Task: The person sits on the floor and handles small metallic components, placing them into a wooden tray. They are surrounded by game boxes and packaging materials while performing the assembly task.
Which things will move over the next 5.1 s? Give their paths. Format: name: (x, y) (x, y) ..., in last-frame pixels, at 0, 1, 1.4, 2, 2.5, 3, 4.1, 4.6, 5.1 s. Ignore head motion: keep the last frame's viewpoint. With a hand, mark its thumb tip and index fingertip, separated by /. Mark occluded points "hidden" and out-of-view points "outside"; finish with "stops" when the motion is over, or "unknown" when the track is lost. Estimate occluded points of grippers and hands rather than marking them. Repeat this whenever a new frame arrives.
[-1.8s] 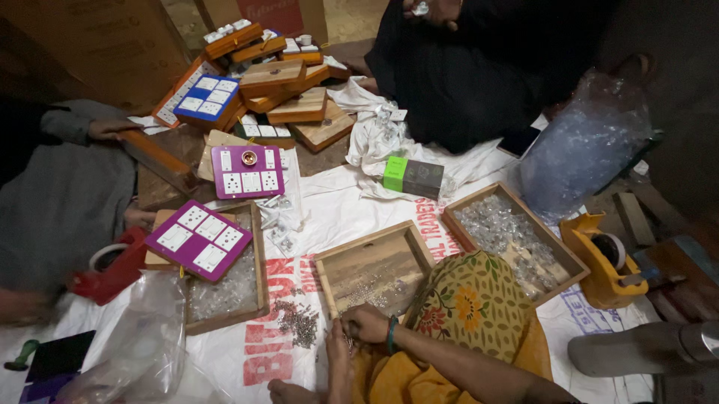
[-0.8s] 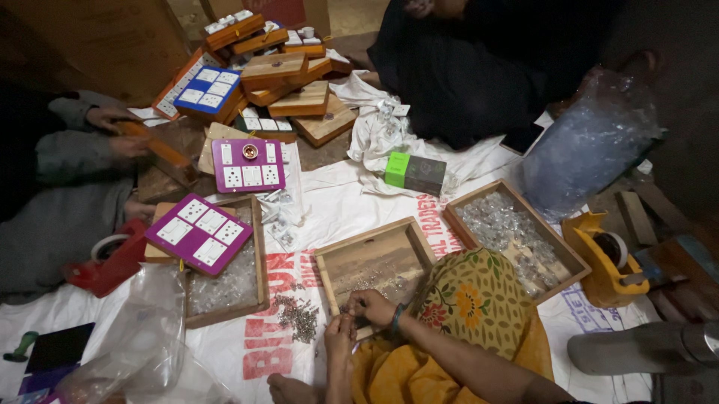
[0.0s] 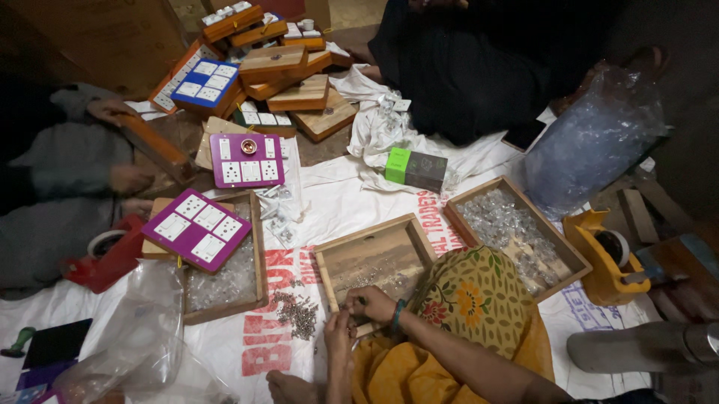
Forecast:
left hand: (345, 309)/(351, 310) (347, 308)/(353, 308) (341, 307)/(350, 312) (338, 309)/(342, 298) (332, 304)/(352, 302) (343, 302)/(350, 302) (340, 297)/(345, 301) (338, 298)/(343, 301) (337, 302)/(341, 306)
right hand: (348, 310)/(348, 307) (348, 308)/(345, 308) (349, 303)/(346, 299) (344, 309)/(343, 310) (352, 324)/(346, 319) (351, 308)/(348, 306) (356, 302)/(350, 301) (359, 304)/(351, 297) (358, 292)/(352, 288)

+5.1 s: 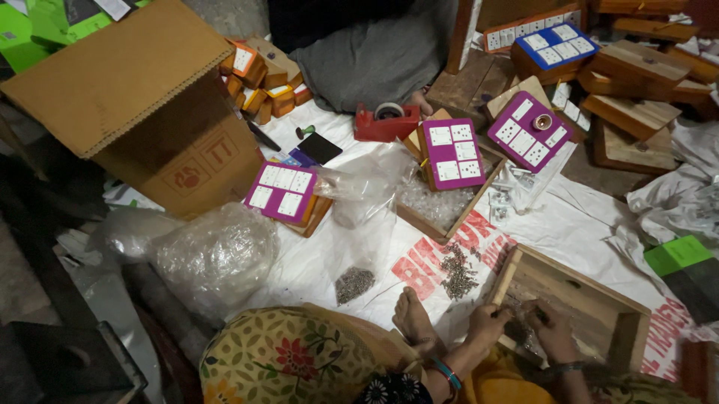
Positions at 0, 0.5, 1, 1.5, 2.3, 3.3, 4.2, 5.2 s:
left hand: (519, 301)/(518, 308) (511, 288)/(519, 305) (510, 295)/(517, 313) (530, 307)/(529, 311) (527, 305)/(522, 309) (525, 299)/(517, 309) (511, 295)/(518, 309) (533, 309)/(526, 308)
right hand: (523, 311)/(520, 304) (542, 305)/(535, 303) (507, 322)/(505, 323) (518, 311)/(512, 310) (516, 326)/(510, 313) (518, 319)/(514, 309) stops

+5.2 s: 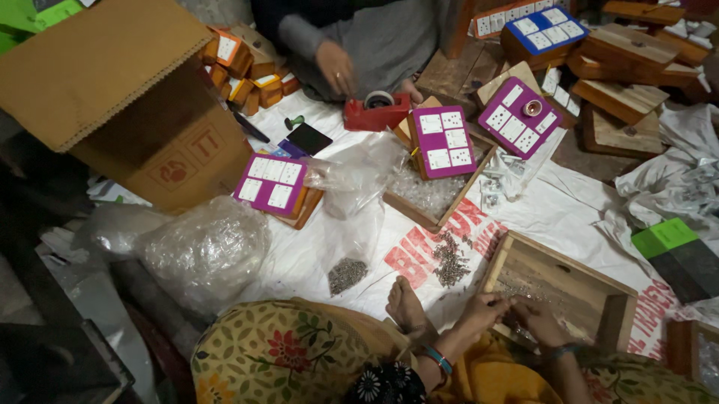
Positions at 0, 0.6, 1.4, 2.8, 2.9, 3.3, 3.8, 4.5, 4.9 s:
left hand: (523, 293)/(516, 292) (516, 291)/(510, 290) (516, 288)/(513, 295) (515, 289)/(520, 295) (512, 291)/(518, 296) (512, 286)/(510, 297) (509, 289)/(504, 293) (511, 287)/(510, 296) (503, 283)/(511, 293)

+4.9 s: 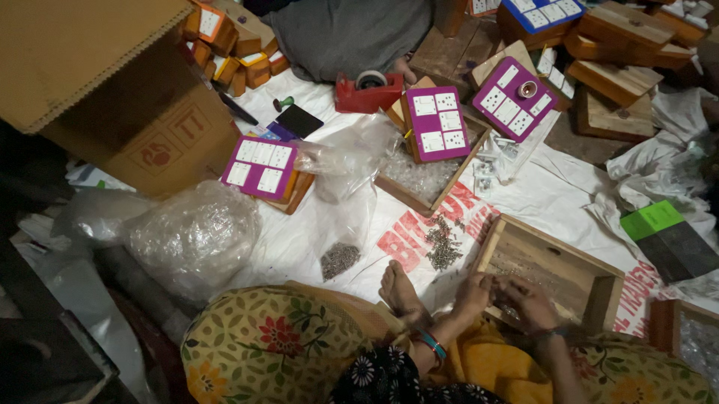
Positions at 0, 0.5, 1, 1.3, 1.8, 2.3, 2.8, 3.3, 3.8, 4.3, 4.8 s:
left hand: (495, 267)/(502, 276) (499, 267)/(501, 279) (506, 272)/(507, 277) (503, 266)/(503, 279) (511, 271)/(513, 279) (516, 274)/(513, 279) (514, 271)/(508, 280) (506, 270)/(504, 273) (509, 276)/(501, 282) (509, 276)/(503, 281) (504, 279)/(501, 281)

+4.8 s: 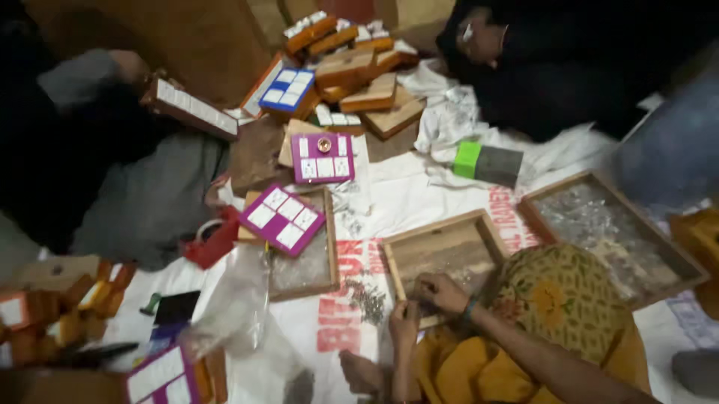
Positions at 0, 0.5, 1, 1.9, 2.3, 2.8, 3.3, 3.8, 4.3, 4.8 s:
left hand: (419, 291)/(420, 293) (418, 291)/(419, 297) (417, 289)/(420, 301) (410, 286)/(420, 289) (402, 289)/(418, 294) (409, 291)/(421, 300) (412, 288)/(421, 293) stops
right hand: (420, 292)/(419, 290) (430, 299)/(420, 288) (423, 299)/(420, 298) (428, 285)/(423, 285) (422, 308)/(413, 307) (427, 300)/(427, 305) (426, 293)/(426, 293) stops

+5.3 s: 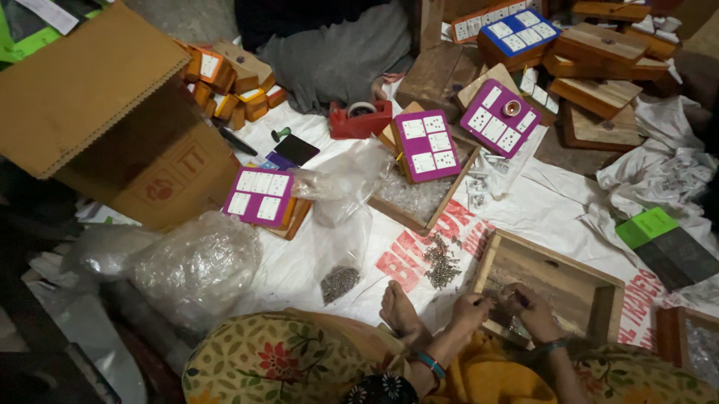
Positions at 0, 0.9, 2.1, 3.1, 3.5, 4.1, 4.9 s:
handful of small metal screws: (489, 307) (487, 310) (491, 310) (487, 312) (489, 310) (498, 314) (476, 314)
left hand: (502, 291)/(504, 299) (495, 286)/(505, 288) (508, 289)/(509, 299) (502, 290)/(502, 302) (501, 293)/(500, 299) (504, 297)/(500, 289) (492, 296)/(491, 306)
right hand: (502, 299)/(499, 291) (504, 299)/(499, 298) (494, 297)/(490, 298) (498, 307)/(491, 300) (496, 303)/(493, 301) (496, 305)/(492, 296) (486, 303)/(487, 301)

